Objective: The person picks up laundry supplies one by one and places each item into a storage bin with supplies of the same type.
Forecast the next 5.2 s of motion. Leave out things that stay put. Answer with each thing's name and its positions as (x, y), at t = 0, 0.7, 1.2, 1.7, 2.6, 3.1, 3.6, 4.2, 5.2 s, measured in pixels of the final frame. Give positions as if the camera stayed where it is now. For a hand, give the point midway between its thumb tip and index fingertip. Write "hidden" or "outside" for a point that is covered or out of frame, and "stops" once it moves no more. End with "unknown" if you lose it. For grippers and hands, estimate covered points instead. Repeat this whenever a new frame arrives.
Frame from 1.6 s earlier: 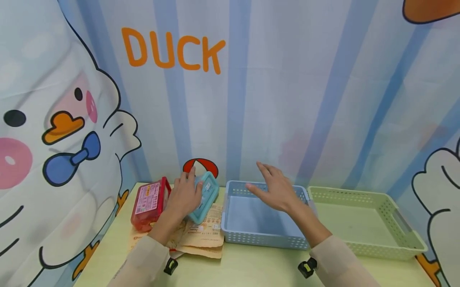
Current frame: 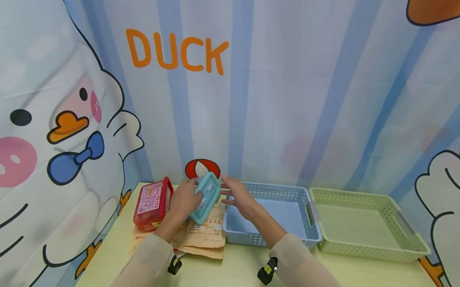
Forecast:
teal plastic laundry pod box: (204, 198) (204, 197) (204, 198) (204, 198) (204, 197) (202, 194) (200, 190) (202, 188) (207, 184)
left hand: (202, 184) (203, 185) (202, 185) (202, 186) (203, 186) (198, 181) (193, 177) (195, 174) (200, 173)
right hand: (221, 174) (214, 179) (211, 179) (210, 182) (210, 184) (212, 186) (214, 185) (217, 183) (222, 178)

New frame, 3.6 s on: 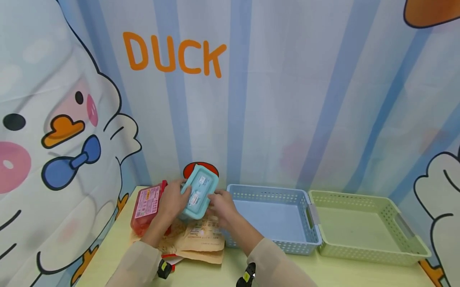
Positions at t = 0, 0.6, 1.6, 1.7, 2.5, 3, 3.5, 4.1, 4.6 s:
teal plastic laundry pod box: (198, 193) (201, 191) (205, 187) (206, 187) (217, 184) (225, 181) (234, 178) (247, 177) (259, 178)
left hand: (191, 180) (193, 177) (198, 176) (199, 175) (208, 175) (217, 175) (225, 172) (237, 172) (248, 173)
right hand: (212, 188) (215, 186) (221, 181) (222, 180) (231, 176) (239, 171) (247, 169) (258, 167) (266, 168)

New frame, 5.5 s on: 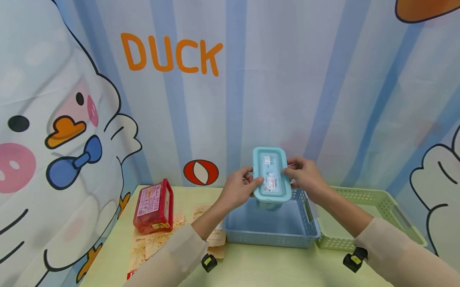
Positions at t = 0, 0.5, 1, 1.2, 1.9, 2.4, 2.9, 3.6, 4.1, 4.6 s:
teal plastic laundry pod box: (271, 177) (279, 180) (290, 184) (295, 184) (311, 187) (321, 188) (334, 186) (339, 191) (340, 195) (337, 200)
left hand: (256, 171) (267, 176) (276, 181) (279, 181) (295, 186) (305, 187) (313, 185) (319, 190) (322, 197) (318, 200)
right hand: (279, 165) (286, 167) (295, 169) (299, 170) (314, 172) (324, 171) (335, 169) (341, 172) (341, 178) (340, 184)

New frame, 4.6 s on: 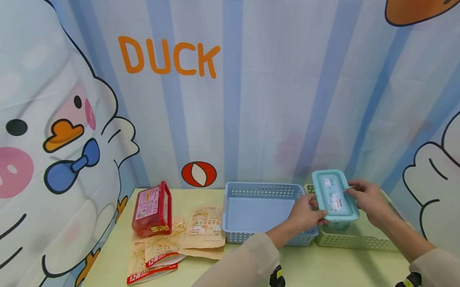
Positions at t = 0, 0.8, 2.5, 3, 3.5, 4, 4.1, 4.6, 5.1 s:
teal plastic laundry pod box: (334, 199) (333, 204) (345, 205) (353, 207) stops
left hand: (316, 199) (315, 207) (335, 205) (341, 206) (351, 222) (347, 220) (347, 220) (348, 222) (344, 217)
right hand: (337, 183) (336, 191) (346, 193) (360, 196) (360, 198) (356, 197) (356, 197) (358, 197) (353, 192)

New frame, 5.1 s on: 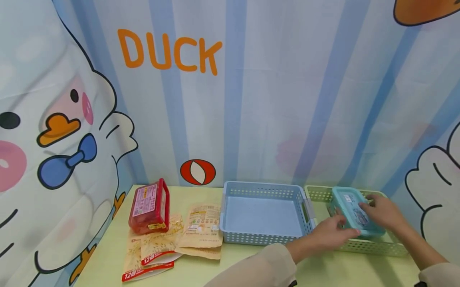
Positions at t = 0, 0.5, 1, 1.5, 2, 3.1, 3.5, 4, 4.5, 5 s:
left hand: (344, 219) (320, 203) (281, 183) (252, 174) (235, 177) (186, 172) (169, 175) (159, 182) (163, 190) (168, 192)
right hand: (353, 195) (336, 184) (320, 177) (301, 177) (289, 178) (256, 171) (240, 175) (224, 179) (206, 179) (195, 182)

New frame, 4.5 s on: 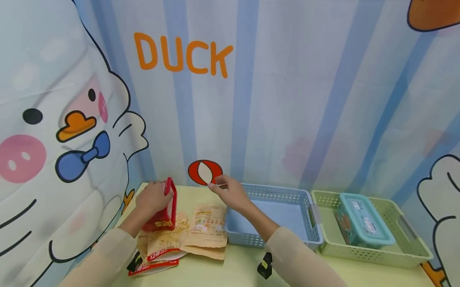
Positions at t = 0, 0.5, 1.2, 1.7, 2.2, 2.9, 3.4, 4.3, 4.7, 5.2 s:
red plastic laundry pod box: (159, 206) (159, 205) (160, 204) (175, 198) (182, 199) (189, 198) (192, 197) (200, 194) (202, 192) (208, 189)
left hand: (170, 189) (175, 191) (174, 189) (179, 183) (184, 186) (186, 184) (188, 184) (193, 182) (195, 180) (199, 176)
right hand: (212, 180) (201, 182) (198, 191) (199, 196) (198, 198) (203, 194) (206, 191) (213, 188) (215, 186) (220, 182)

